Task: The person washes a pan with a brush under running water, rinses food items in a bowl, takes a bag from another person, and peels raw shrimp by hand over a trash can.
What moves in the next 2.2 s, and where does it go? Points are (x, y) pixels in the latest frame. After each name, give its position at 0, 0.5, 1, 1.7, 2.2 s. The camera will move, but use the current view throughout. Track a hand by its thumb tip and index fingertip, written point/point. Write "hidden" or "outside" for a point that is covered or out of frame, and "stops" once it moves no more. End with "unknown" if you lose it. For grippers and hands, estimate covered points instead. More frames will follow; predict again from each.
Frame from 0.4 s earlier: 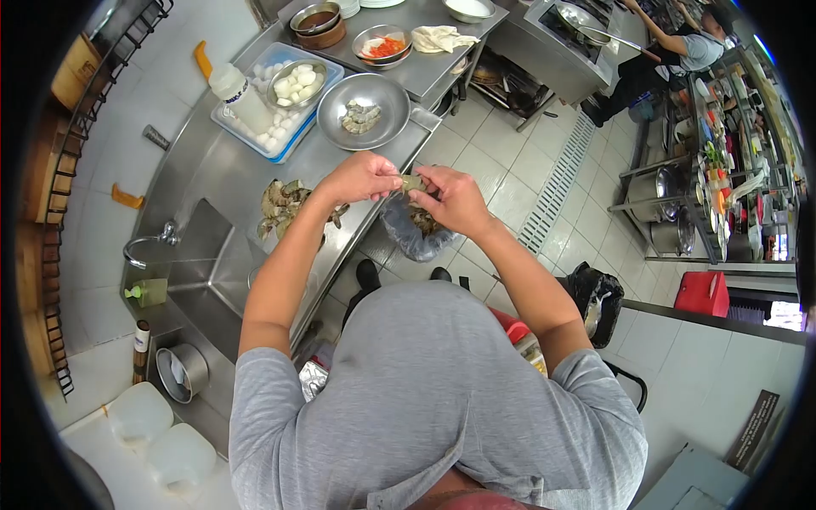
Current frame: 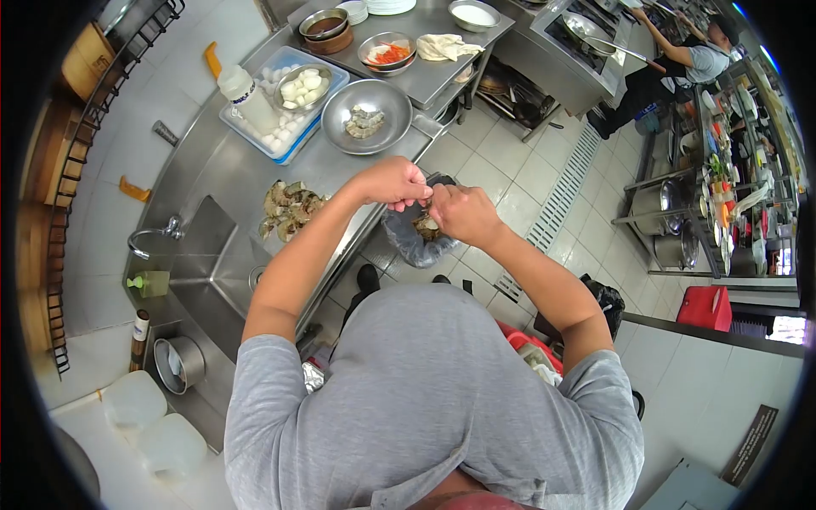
raw gray shrimp: (430, 194) (448, 196) (453, 189) (452, 180) (461, 180)
left hand: (429, 195)/(420, 202) (438, 194)/(433, 202) (443, 183)/(441, 191) (427, 163)/(433, 173) (446, 176)/(445, 184)
right hand: (433, 206)/(444, 201) (451, 207)/(453, 212) (458, 206)/(468, 189) (452, 202)/(464, 192) (451, 183)/(452, 184)

